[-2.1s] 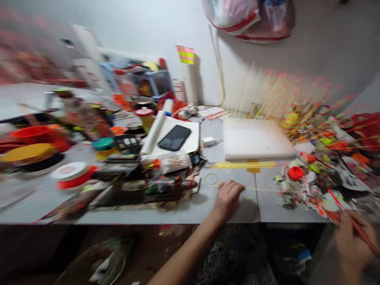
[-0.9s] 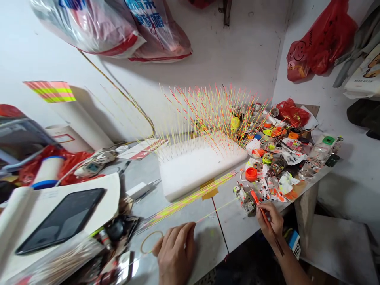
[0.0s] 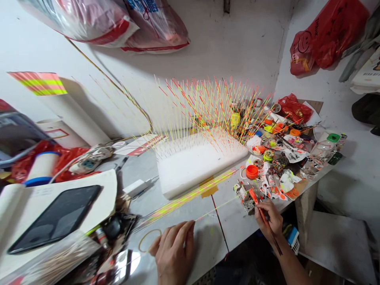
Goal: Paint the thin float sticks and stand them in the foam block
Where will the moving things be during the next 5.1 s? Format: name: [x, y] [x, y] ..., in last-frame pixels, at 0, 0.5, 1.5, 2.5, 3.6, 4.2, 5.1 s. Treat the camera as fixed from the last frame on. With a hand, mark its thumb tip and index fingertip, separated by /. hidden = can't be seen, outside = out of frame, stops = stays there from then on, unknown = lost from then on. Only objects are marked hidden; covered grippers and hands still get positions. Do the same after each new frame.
orange paintbrush: [265, 219] [265, 218] [257, 230] [251, 237] [249, 239] [246, 241] [240, 247]
thin striped float stick: [211, 211] [212, 211] [204, 218] [202, 220] stops
left hand: [190, 226]/[194, 223] [191, 226]/[194, 223] [175, 237]/[179, 235] stops
right hand: [259, 208]/[256, 208] [258, 206]/[257, 206] [251, 217]/[249, 216] [246, 224]/[243, 222] [242, 226]/[239, 225] [240, 227]/[236, 225] [233, 233]/[230, 232]

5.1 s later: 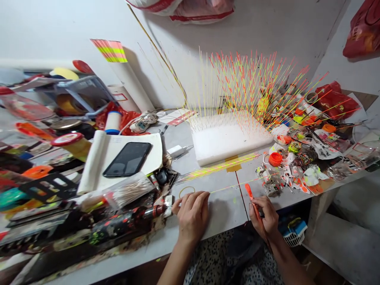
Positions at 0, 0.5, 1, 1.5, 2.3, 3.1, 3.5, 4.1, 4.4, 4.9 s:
orange paintbrush: [259, 218] [258, 215] [266, 219] [294, 152] [296, 153] [262, 218] [249, 218] [248, 217] [248, 216] [247, 222]
right hand: [253, 205]/[251, 203] [254, 203]/[251, 200] [262, 207]/[261, 205] [281, 150]/[284, 158] [287, 150]/[291, 159] [258, 209]/[256, 208] [246, 208]/[243, 208] [245, 206]/[242, 205] [244, 206]/[242, 205] [243, 212]/[240, 211]

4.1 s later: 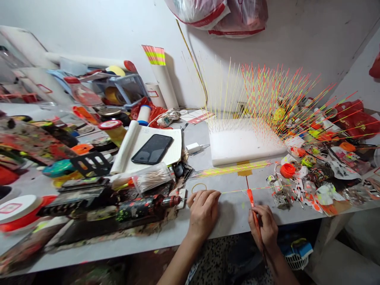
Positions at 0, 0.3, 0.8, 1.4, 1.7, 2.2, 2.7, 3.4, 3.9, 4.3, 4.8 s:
orange paintbrush: [256, 224] [257, 223] [256, 230] [248, 226] [249, 226] [240, 230] [239, 229] [230, 236] [228, 233] [229, 233] [218, 239]
thin striped float stick: [237, 191] [237, 192] [237, 191] [237, 192] [237, 192] [236, 192] [236, 193] [229, 194] stops
left hand: [215, 196]/[220, 196] [215, 195]/[221, 196] [214, 196]/[221, 196] [215, 197]/[221, 196] [215, 196]/[220, 196] [214, 198]/[221, 197] [213, 197]/[220, 198] [201, 201]/[208, 198] [200, 201]/[208, 199] [200, 201]/[208, 199] [197, 202]/[205, 199]
right hand: [254, 212]/[252, 211] [253, 212]/[252, 211] [252, 217]/[249, 217] [245, 214]/[242, 212] [246, 218]/[243, 216] [237, 218]/[233, 217] [236, 217]/[233, 216] [226, 224]/[222, 223] [225, 220]/[221, 218] [226, 223]/[222, 221] [215, 227]/[210, 226]

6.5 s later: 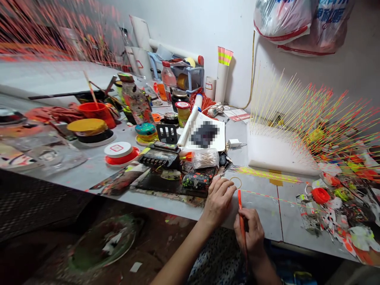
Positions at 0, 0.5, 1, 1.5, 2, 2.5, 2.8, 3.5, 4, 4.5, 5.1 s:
orange paintbrush: [243, 227] [241, 226] [243, 226] [241, 224] [244, 225] [242, 225] [241, 226] [243, 225] [242, 225] [247, 237] [300, 262]
thin striped float stick: [263, 195] [262, 195] [262, 196] [262, 195] [263, 195] [263, 195] [262, 196] [263, 196] [263, 196] [264, 196] [297, 176]
left hand: [232, 191]/[238, 189] [230, 191]/[236, 189] [231, 191]/[236, 189] [231, 191]/[236, 190] [229, 191]/[236, 189] [230, 191]/[236, 190] [231, 191]/[237, 189] [230, 192]/[236, 190] [230, 192]/[237, 189] [231, 188]/[236, 190] [277, 193]/[277, 196]
right hand: [241, 218]/[237, 214] [240, 216]/[237, 213] [241, 217]/[238, 214] [239, 217]/[236, 213] [242, 217]/[238, 214] [241, 218]/[237, 214] [240, 220]/[237, 214] [241, 217]/[238, 212] [241, 218]/[237, 213] [246, 233]/[242, 231] [294, 257]/[298, 261]

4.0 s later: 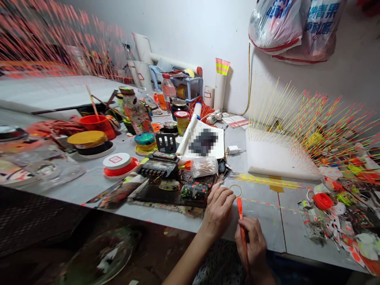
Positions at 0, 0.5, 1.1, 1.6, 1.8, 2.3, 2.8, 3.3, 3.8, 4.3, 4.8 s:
orange paintbrush: [243, 236] [248, 249] [305, 276] [288, 270] [280, 270] [268, 267] [262, 260] [252, 250] [243, 236] [242, 234] [245, 234]
thin striped float stick: [264, 204] [265, 204] [298, 182] [290, 214] [283, 214] [267, 207] [266, 210] [262, 203] stops
left hand: [230, 201]/[237, 198] [231, 197]/[236, 198] [277, 201]/[278, 203] [264, 217]/[267, 217] [257, 216]/[260, 215] [234, 203]/[241, 201] [229, 201]/[238, 199] [226, 200]/[235, 197] stops
right hand: [242, 228]/[238, 223] [247, 245]/[243, 243] [299, 270]/[303, 275] [280, 263]/[282, 261] [273, 261]/[274, 260] [264, 259]/[261, 257] [258, 252]/[255, 250] [249, 241]/[245, 237] [242, 227]/[238, 224] [241, 226]/[237, 222] [244, 226]/[241, 223]

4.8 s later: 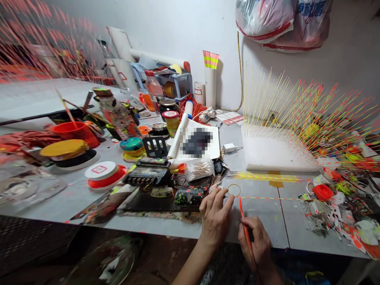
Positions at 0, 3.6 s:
orange paintbrush: [247, 234] [339, 249]
left hand: [226, 201]/[234, 197] outside
right hand: [245, 227]/[242, 224] [332, 227]/[330, 224]

